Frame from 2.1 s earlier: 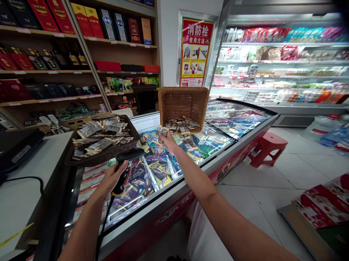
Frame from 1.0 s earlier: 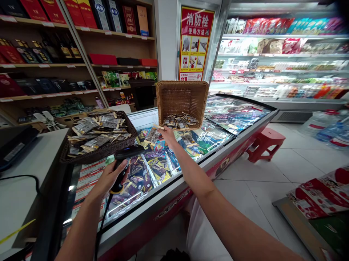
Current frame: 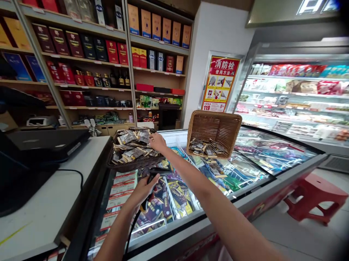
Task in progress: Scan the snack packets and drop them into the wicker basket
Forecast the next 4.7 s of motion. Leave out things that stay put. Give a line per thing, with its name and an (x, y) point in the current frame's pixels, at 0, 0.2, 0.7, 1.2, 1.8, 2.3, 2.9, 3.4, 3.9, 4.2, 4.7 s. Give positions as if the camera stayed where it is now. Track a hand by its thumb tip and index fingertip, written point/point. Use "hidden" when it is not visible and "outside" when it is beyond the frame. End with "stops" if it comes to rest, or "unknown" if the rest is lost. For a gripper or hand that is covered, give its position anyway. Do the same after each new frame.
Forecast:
black barcode scanner: (155, 173) (155, 173) (158, 171) (166, 171) (166, 169) (167, 168) (157, 169) (154, 178) (159, 172) (163, 171) (164, 167)
gold-edged snack packet: hidden (143, 134) (163, 132) (194, 152) (196, 152) (197, 151) (200, 147) hidden hidden hidden hidden
gold-edged snack packet: hidden hidden hidden hidden hidden hidden hidden (127, 140) (165, 129) (187, 143) (186, 159)
left hand: (163, 173)/(156, 184) (162, 175)/(156, 184) (163, 173)/(157, 182) (172, 180)/(163, 187) (172, 178)/(163, 188) (171, 176)/(162, 186) (162, 172)/(156, 182) (163, 177)/(159, 186) (165, 175)/(160, 184) (168, 176)/(160, 185) (167, 173)/(160, 182)
right hand: (150, 139)/(149, 139) (144, 139)/(144, 133) (160, 138)/(164, 133) (189, 152)/(192, 150) (191, 152)/(195, 151) (192, 152)/(196, 151) (195, 148)/(201, 143) (128, 141)/(137, 136) (162, 124)/(166, 128) (184, 146)/(187, 143) (188, 154)/(189, 150)

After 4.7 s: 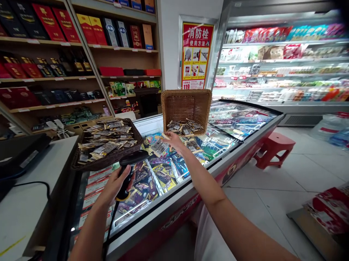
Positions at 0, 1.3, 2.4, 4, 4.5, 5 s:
black barcode scanner: (131, 159) (127, 161) (128, 166) (131, 160) (128, 162) (125, 176)
gold-edged snack packet: hidden hidden (108, 135) (169, 136) hidden hidden
right hand: (160, 140)/(163, 136) (180, 133)/(185, 130) (113, 139)/(113, 135) (164, 137)/(167, 134) (177, 136)/(184, 129) (93, 153)/(93, 151)

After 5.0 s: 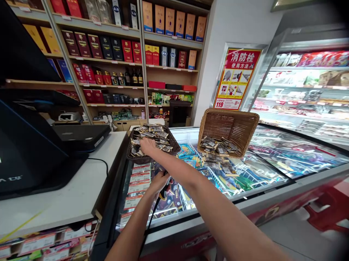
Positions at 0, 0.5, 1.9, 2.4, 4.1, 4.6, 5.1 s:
black barcode scanner: (165, 174) (174, 166) (181, 162) (182, 163) (144, 151) (153, 152) (167, 144)
gold-edged snack packet: (140, 149) (186, 144) (199, 150) (199, 150) hidden hidden hidden
gold-edged snack packet: hidden hidden hidden hidden (165, 135) (178, 135) (203, 140)
left hand: (176, 168)/(171, 176) (180, 167)/(174, 175) (186, 169)/(178, 177) (187, 170)/(180, 178) (150, 154)/(149, 162) (159, 155)/(156, 162) (171, 153)/(163, 159)
right hand: (141, 146)/(141, 145) (191, 147)/(193, 145) (200, 145)/(200, 149) (199, 145)/(200, 151) (168, 143)/(165, 140) (186, 133)/(182, 135) (201, 141)/(203, 138)

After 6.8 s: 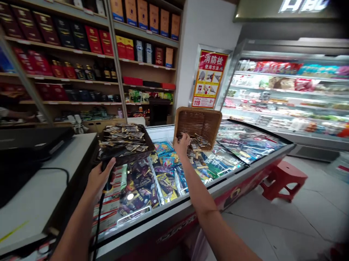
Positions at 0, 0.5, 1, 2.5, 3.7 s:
black barcode scanner: (110, 157) hidden hidden (128, 159) (77, 158)
gold-edged snack packet: hidden (121, 144) (131, 144) (184, 136) hidden
right hand: (175, 137)/(178, 133) (111, 145)/(121, 145) (135, 137)/(137, 139) (184, 137)/(188, 135) (114, 143)/(111, 144)

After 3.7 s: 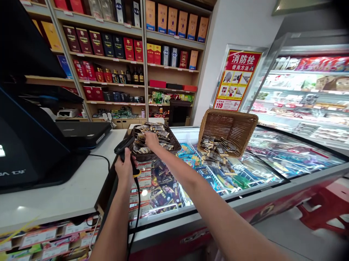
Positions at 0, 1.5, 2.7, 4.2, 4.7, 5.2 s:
black barcode scanner: (123, 146) (158, 151) (138, 149) (167, 156) (154, 152) (141, 148)
gold-edged snack packet: (145, 135) (200, 141) hidden hidden hidden hidden
gold-edged snack packet: hidden hidden hidden (188, 146) (206, 135) hidden
left hand: (129, 147)/(130, 155) (165, 159)/(157, 164) (144, 149)/(142, 158) (171, 167)/(166, 173) unknown
right hand: (146, 137)/(143, 138) (195, 141)/(198, 138) unknown

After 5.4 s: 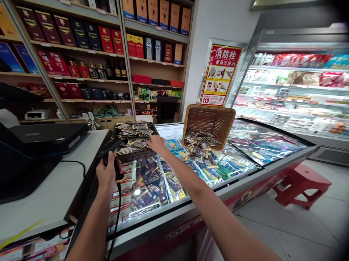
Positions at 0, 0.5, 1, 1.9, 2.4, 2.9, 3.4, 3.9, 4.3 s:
black barcode scanner: (108, 150) (114, 150) (143, 156) (156, 160) (144, 156) (131, 152) (124, 151) (134, 150) (144, 154)
gold-edged snack packet: hidden (143, 138) (186, 140) (193, 146) (204, 139) hidden hidden hidden hidden
gold-edged snack packet: hidden hidden hidden hidden hidden hidden (143, 133) (180, 145) (182, 144)
left hand: (115, 151)/(116, 159) (119, 152)/(120, 160) (148, 162)/(144, 170) (159, 167)/(153, 178) (148, 162)/(144, 169) (136, 154)/(134, 162) (128, 154)/(129, 160) (139, 155)/(136, 161) (148, 160)/(144, 167)
right hand: (148, 141)/(150, 142) (139, 143)/(143, 137) (182, 145)/(185, 144) (187, 146)/(192, 145) (204, 134)/(207, 136) (173, 134)/(174, 132) (142, 139)/(141, 139) (183, 138)/(181, 142) (178, 145)/(191, 137)

